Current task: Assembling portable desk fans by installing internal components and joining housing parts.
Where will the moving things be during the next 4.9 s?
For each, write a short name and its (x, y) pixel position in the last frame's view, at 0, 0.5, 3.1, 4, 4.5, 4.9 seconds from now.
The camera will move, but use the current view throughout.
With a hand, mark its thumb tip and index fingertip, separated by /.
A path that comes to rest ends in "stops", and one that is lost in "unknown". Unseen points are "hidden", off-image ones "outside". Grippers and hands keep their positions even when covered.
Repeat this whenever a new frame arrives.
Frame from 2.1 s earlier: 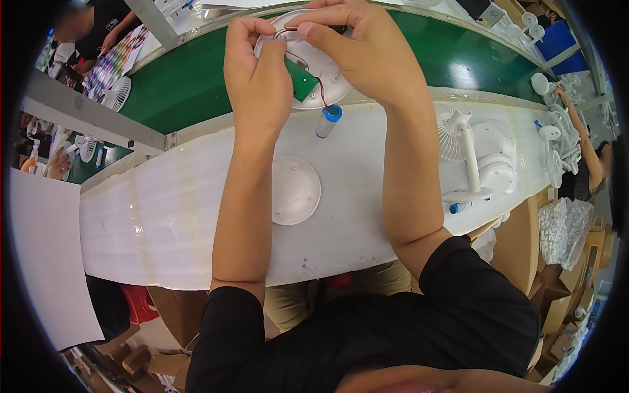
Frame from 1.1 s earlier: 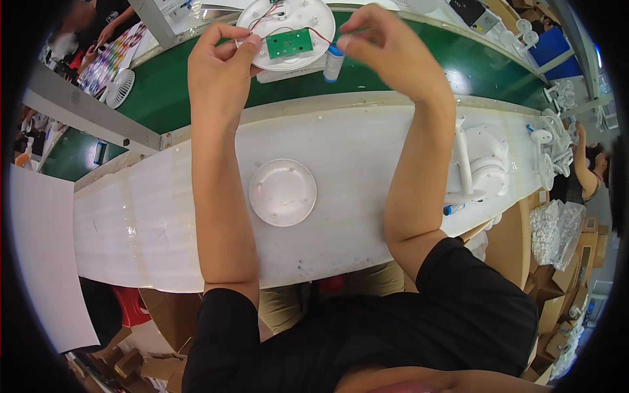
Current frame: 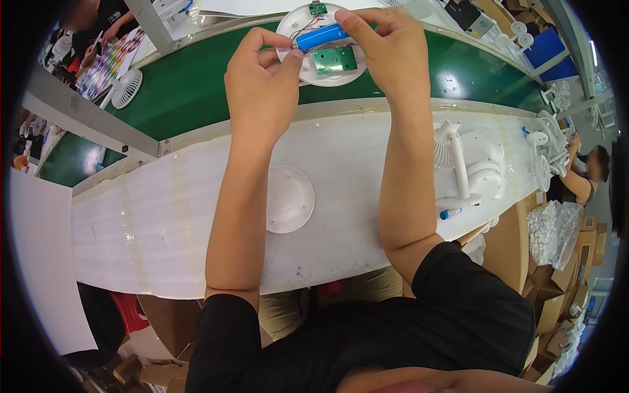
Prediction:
white desk fan: (322, 49) (322, 73) hidden (279, 66) (294, 87) outside
round white base cover: (286, 199) (286, 199) (282, 156) (320, 42) (313, 47) (318, 11)
left hand: (295, 57)/(292, 50) (286, 51)/(281, 35) (216, 40)/(221, 24) (269, 57)/(271, 32) (279, 50)/(281, 31) (289, 49)/outside
right hand: (341, 24)/(346, 21) (335, 31)/(333, 32) (298, 162)/(300, 139) (349, 28)/(351, 15) (341, 30)/(342, 21) (351, 30)/outside

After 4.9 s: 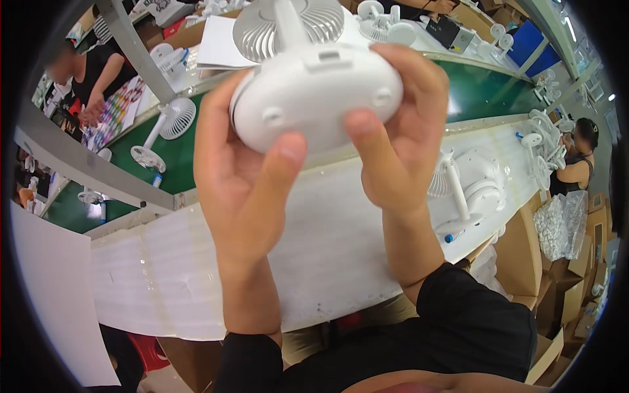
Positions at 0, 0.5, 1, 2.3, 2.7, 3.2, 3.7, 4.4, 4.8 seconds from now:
white desk fan: (300, 51) (321, 65) (320, 75) (179, 248) (231, 227) (238, 226) (237, 267) (242, 231) (220, 245)
round white base cover: (316, 106) (335, 127) (331, 135) (193, 228) (208, 238) (212, 248) (201, 267) (229, 262) (205, 278)
left hand: (295, 133)/(257, 70) (305, 167)/(259, 81) (308, 177)/(266, 94) (99, 181)/(143, 162) (112, 221)/(179, 153) (100, 216)/(172, 172) (88, 191)/(155, 168) (111, 214)/(213, 195) (88, 235)/(167, 170)
right hand: (344, 108)/(378, 36) (351, 164)/(404, 72) (341, 182)/(373, 74) (231, 254)/(199, 181) (231, 230)/(208, 175) (236, 243)/(207, 165) (239, 254)/(196, 140) (251, 263)/(203, 125) (258, 286)/(195, 131)

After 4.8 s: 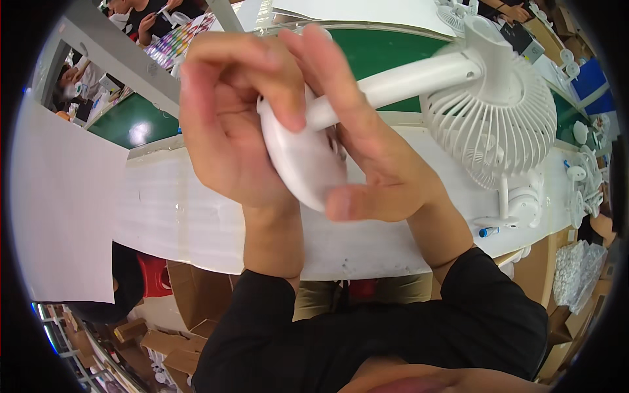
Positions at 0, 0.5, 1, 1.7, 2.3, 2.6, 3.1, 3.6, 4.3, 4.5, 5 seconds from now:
white desk fan: (329, 110) (349, 67) (433, 65) (495, 84) stops
round white base cover: (280, 162) (312, 118) (416, 70) (495, 90) stops
white desk fan: (306, 49) (306, 49) (306, 49) (322, 66) (398, 81) (403, 85) (403, 88) (365, 57) (382, 63) (389, 64) (402, 66)
blue cylindrical battery: (254, 66) (254, 66) (254, 66) (309, 125) (430, 101) (437, 105) (435, 110) (392, 92) (410, 65) (401, 58) (437, 68)
left hand: (149, 103)/(276, 47) (262, 42)/(300, 39) (231, 57)/(238, 51) (317, 68)/(313, 56) (361, 70)/(365, 60) (380, 77)/(380, 71) (374, 78)/(375, 65) (326, 58)/(330, 51) (343, 66)/(344, 55) (350, 67)/(352, 55) (350, 61)/(349, 52)
right hand: (312, 207)/(302, 33) (317, 161)/(309, 36) (415, 80)/(420, 53) (365, 64)/(361, 42) (400, 70)/(394, 54) (388, 62)/(395, 54) (392, 60)/(388, 55) (418, 78)/(411, 60) (400, 61)/(394, 50) (396, 49)/(394, 41) (394, 52)/(393, 47)

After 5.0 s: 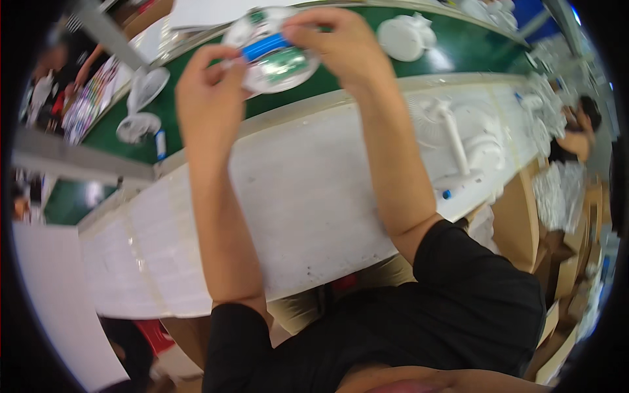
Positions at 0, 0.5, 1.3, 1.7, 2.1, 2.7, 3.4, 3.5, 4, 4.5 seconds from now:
white desk fan: (273, 53) (265, 53) (297, 60) (299, 62) (291, 70) (363, 14) (380, 66) (385, 70) (158, 169) (124, 191)
blue cylindrical battery: (265, 46) (258, 50) (293, 56) (299, 60) hidden hidden hidden hidden hidden hidden
round white base cover: hidden hidden (491, 158) (361, 63) (335, 64) (343, 75) (352, 120) (353, 126) (145, 206) (110, 230)
left hand: (240, 63)/(238, 53) (230, 63)/(223, 56) (253, 63)/(240, 33) (280, 66)/(275, 39) (291, 72)/(289, 45) (315, 67)/(285, 16) (356, 149)/(298, 59) (346, 130)/(298, 56) (53, 193)/(81, 161) (33, 228)/(62, 166)
right hand: (288, 36)/(287, 31) (399, 20)/(393, 0) (507, 168)/(515, 154) (402, 53)/(397, 32) (367, 49)/(363, 38) (373, 99)/(425, 33) (354, 157)/(387, 71) (351, 164)/(385, 78) (178, 204)/(151, 148) (162, 226)/(112, 148)

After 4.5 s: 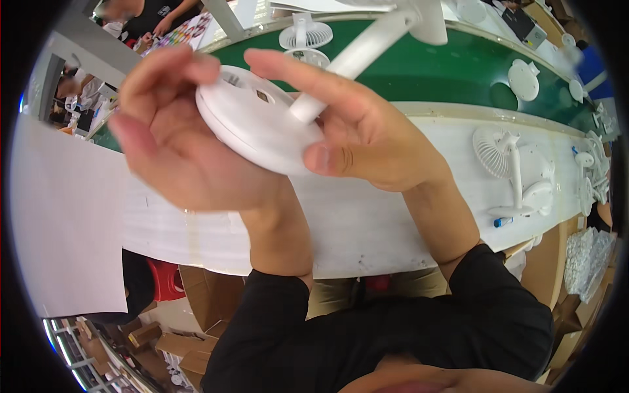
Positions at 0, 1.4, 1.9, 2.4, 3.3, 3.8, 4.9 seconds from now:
white desk fan: (307, 106) (352, 107) (350, 119) (360, 47) (450, 57) stops
round white base cover: (246, 142) (296, 171) (298, 181) (330, 101) (443, 63) stops
white desk fan: (305, 43) (305, 43) (305, 43) (305, 43) (360, 48) (354, 47) (379, 74)
left hand: (115, 117)/(196, 66) (152, 87)/(274, 64) (143, 110)/(279, 28) (203, 49)/(224, 15) (315, 46)/(324, 36) (370, 78)/(345, 44) (374, 65)/(372, 39)
right hand: (291, 162)/(247, 77) (334, 200)/(289, 24) (350, 242)/(311, 13) (346, 152)/(306, 57) (378, 73)/(376, 47) (385, 47)/(382, 43) (391, 49)/(385, 39)

